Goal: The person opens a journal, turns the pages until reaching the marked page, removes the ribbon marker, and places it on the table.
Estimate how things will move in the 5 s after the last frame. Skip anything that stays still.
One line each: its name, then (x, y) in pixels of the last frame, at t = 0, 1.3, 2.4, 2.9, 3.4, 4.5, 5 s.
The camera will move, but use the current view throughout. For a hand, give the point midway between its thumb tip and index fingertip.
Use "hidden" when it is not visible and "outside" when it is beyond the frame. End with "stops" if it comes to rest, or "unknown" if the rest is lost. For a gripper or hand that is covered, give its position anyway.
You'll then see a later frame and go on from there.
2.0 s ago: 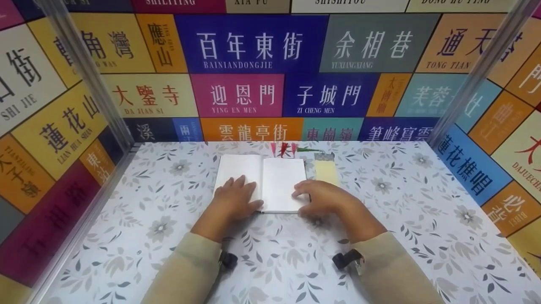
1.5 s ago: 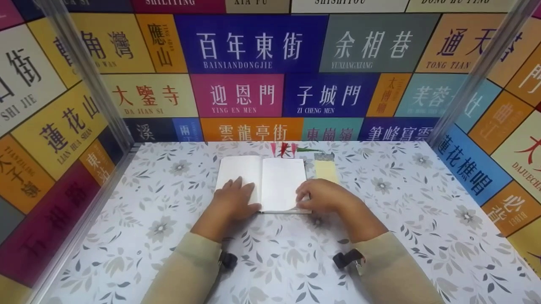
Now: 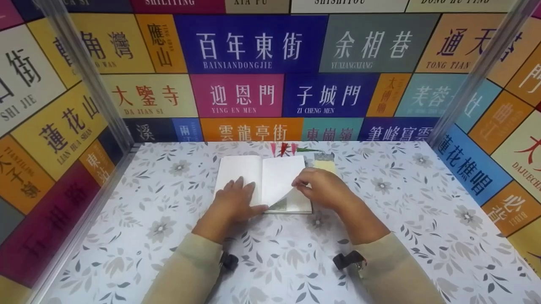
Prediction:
yellow bookmark with pink tassel: (277, 205) (277, 205) (277, 205) (277, 205) (271, 185) (279, 184) (288, 184)
left hand: (265, 191) (267, 185) (264, 177) (265, 186) (265, 189) stops
right hand: (301, 184) (292, 177) (296, 187) (296, 191) (286, 185) (280, 190) (291, 191)

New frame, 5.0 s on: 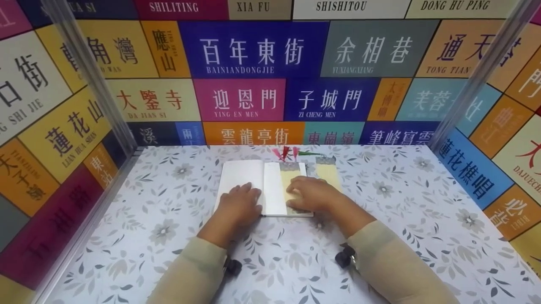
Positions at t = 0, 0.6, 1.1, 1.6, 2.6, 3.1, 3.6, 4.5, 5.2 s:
yellow bookmark with pink tassel: (291, 187) (296, 187) (297, 188) (298, 187) (328, 164) (355, 169) (354, 179) stops
right hand: (293, 194) (299, 187) (306, 184) (311, 179) (343, 159) (370, 164) (369, 172) (360, 164) (330, 163)

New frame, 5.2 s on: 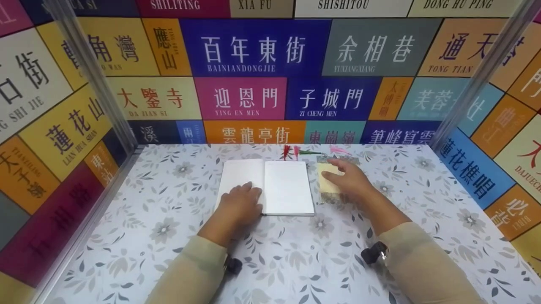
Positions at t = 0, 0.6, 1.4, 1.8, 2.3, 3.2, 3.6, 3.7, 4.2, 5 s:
right hand: (331, 162) (312, 177) (304, 204) (306, 205) (307, 204) (304, 185) (299, 180) stops

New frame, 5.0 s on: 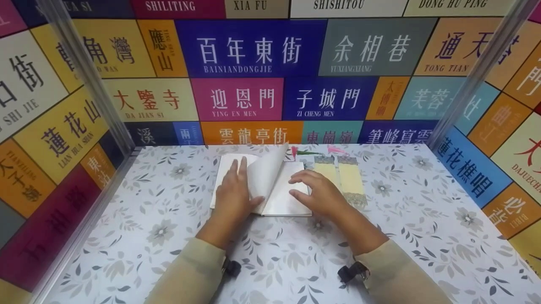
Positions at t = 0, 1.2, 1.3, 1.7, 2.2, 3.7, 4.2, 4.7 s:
left hand: (260, 174) (263, 183) (264, 186) (263, 193) (266, 193) (269, 191) (261, 176) (263, 173)
right hand: (295, 184) (297, 199) (298, 199) (301, 203) (303, 204) (301, 177) (297, 191) (297, 195)

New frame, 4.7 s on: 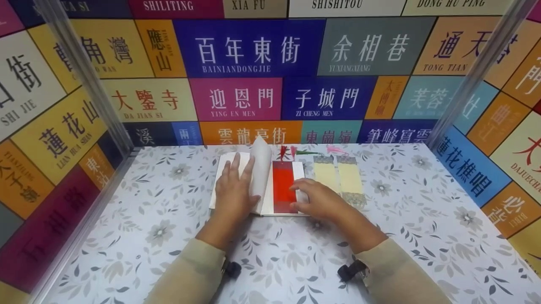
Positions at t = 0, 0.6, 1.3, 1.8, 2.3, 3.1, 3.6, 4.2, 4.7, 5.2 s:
red bookmark with red tassel: (283, 187) (284, 187) (288, 187) (293, 187) (297, 187) (296, 187) (296, 185) (302, 178) (337, 162) (367, 170)
right hand: (296, 195) (293, 206) (301, 205) (306, 205) (307, 206) (300, 187) (307, 180) (319, 169) (353, 155) (382, 161)

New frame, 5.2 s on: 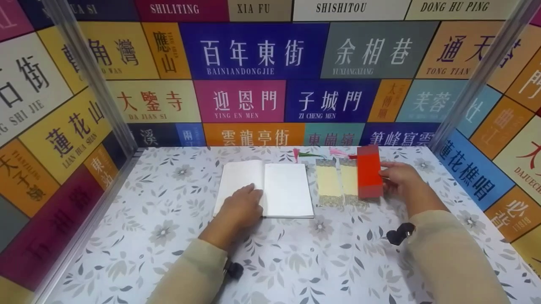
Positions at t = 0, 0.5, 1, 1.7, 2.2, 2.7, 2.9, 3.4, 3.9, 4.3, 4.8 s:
red bookmark with red tassel: (369, 172) (376, 181) stops
right hand: (384, 164) (391, 172) (391, 172) (351, 168) (328, 175) (310, 185) (305, 191) (304, 206) (306, 207) (309, 207) (311, 203)

